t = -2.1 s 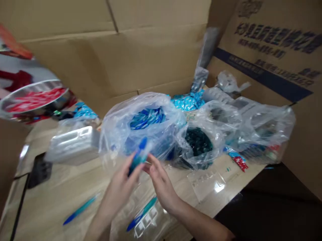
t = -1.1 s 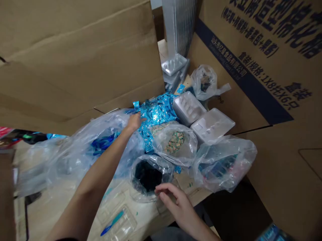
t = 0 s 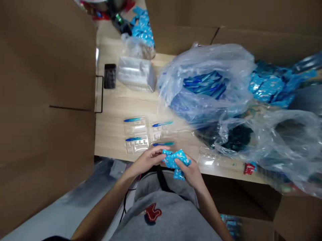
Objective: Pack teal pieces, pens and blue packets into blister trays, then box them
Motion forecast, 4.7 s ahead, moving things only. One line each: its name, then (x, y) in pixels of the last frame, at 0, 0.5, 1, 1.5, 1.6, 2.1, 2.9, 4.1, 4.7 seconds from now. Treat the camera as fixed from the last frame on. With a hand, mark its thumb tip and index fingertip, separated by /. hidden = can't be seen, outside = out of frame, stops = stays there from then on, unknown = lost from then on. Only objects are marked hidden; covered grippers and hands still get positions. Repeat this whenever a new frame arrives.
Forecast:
blue patterned packet: (169, 157) (163, 130) (168, 133) stops
blue patterned packet: (174, 159) (174, 156) (163, 145) (138, 128) stops
blue patterned packet: (181, 158) (181, 155) (169, 150) (159, 149) (157, 147) (140, 147) (138, 149) stops
blue patterned packet: (179, 173) (181, 167) (170, 159) (161, 157) (159, 156) (174, 157) (167, 154) (200, 171) (200, 171)
left hand: (169, 154)/(171, 149) (159, 132)/(161, 131) (160, 143)/(161, 142) (136, 128)/(133, 125) (137, 134)/(136, 132) (133, 148)/(133, 145) (167, 159)/(168, 153) (270, 129)/(267, 129) outside/(317, 159)
right hand: (176, 157)/(175, 158) (173, 154)/(176, 157) (164, 146)/(166, 148) (155, 146)/(157, 145) (153, 146)/(156, 144) (168, 156)/(172, 151) (167, 160)/(167, 158) (226, 175)/(219, 173) outside/(310, 172)

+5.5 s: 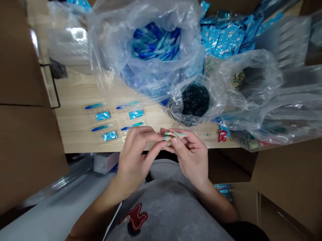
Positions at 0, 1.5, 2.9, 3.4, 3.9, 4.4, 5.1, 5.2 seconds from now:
stack of green striped pieces: (172, 136) (166, 152) (165, 153) (163, 157) (162, 154) (159, 151) (141, 142) (140, 147)
left hand: (164, 141)/(164, 140) (157, 153)/(156, 154) (162, 154)/(163, 151) (160, 158)/(161, 152) (160, 155)/(160, 149) (157, 153)/(155, 147) (138, 146)/(139, 140) (137, 148)/(138, 146)
right hand: (173, 138)/(172, 132) (167, 159)/(167, 151) (168, 159)/(158, 146) (162, 163)/(154, 147) (171, 149)/(172, 127) (166, 152)/(161, 146) (140, 146)/(140, 144) (139, 149)/(139, 146)

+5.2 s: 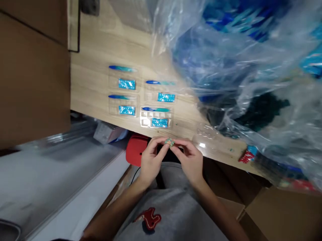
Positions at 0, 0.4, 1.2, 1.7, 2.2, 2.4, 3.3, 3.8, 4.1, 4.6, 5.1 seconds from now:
stack of green striped pieces: (170, 142) (143, 123) stops
stack of green striped pieces: hidden hidden hidden hidden hidden hidden outside outside (291, 149) (272, 149) (260, 147)
left hand: (168, 143)/(169, 141) (142, 124)/(142, 124) (141, 123)/(139, 122) outside (307, 114)/(302, 113) (312, 115)/(308, 118) outside outside (291, 149)/(289, 139) (268, 147)/(258, 142) (249, 146)/(254, 145)
right hand: (170, 145)/(171, 142) (154, 127)/(152, 122) (162, 127)/(158, 123) (196, 152)/(191, 147) (211, 158)/(206, 154) (214, 159)/(208, 154) outside outside (290, 155)/outside (271, 153)/(299, 150) (257, 147)/(273, 139)

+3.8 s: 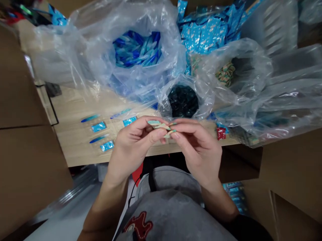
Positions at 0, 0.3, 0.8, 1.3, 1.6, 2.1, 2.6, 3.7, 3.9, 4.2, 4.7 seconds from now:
stack of green striped pieces: (163, 128) (158, 129) (155, 134) (155, 135) (159, 134) (150, 137) (147, 138) (136, 143) (137, 146) (138, 146) (135, 148)
left hand: (167, 129)/(167, 125) (149, 129)/(153, 122) (143, 134)/(144, 132) (143, 137)/(144, 135) (137, 135)/(133, 124) (133, 137)/(134, 134) (137, 139)/(136, 129) (130, 148)/(128, 140) (132, 151)/(117, 141) (132, 152)/(127, 144) (127, 151)/(118, 145)
right hand: (173, 133)/(171, 130) (164, 131)/(166, 121) (155, 134)/(152, 128) (148, 134)/(142, 128) (150, 134)/(146, 127) (142, 136)/(135, 126) (135, 130)/(132, 131) (128, 140)/(126, 139) (128, 139)/(127, 138) (128, 140)/(128, 140) (125, 141)/(127, 142)

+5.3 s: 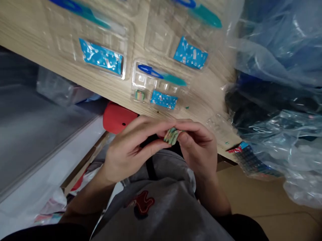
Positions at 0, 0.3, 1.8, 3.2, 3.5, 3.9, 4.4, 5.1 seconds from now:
stack of green striped pieces: (172, 136) (156, 128) (164, 49) stops
left hand: (169, 142)/(180, 121) (152, 131)/(159, 121) unknown
right hand: (180, 132)/(177, 125) (157, 125)/(155, 114) (182, 59)/(185, 32) unknown

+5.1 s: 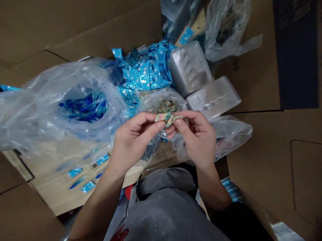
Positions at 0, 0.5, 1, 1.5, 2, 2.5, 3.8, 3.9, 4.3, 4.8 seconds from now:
stack of green striped pieces: (168, 118) (169, 122) (171, 127) (169, 131) (166, 131) (169, 135) (69, 185) (65, 187) (71, 186) (59, 177)
left hand: (166, 122)/(166, 121) (157, 122)/(161, 120) (163, 134)/(166, 129) (163, 137)/(169, 129) (159, 134)/(161, 130) (167, 143)/(167, 136) (74, 188)/(58, 185) (66, 192)/(60, 187) (69, 187)/(73, 185) (58, 180)/(58, 180)
right hand: (175, 118)/(175, 117) (173, 123)/(174, 116) (167, 127)/(169, 122) (176, 135)/(165, 123) (173, 137)/(179, 136) (175, 135)/(179, 137) (78, 185)/(62, 187) (72, 187)/(60, 188) (71, 188)/(72, 185) (84, 169)/(86, 165)

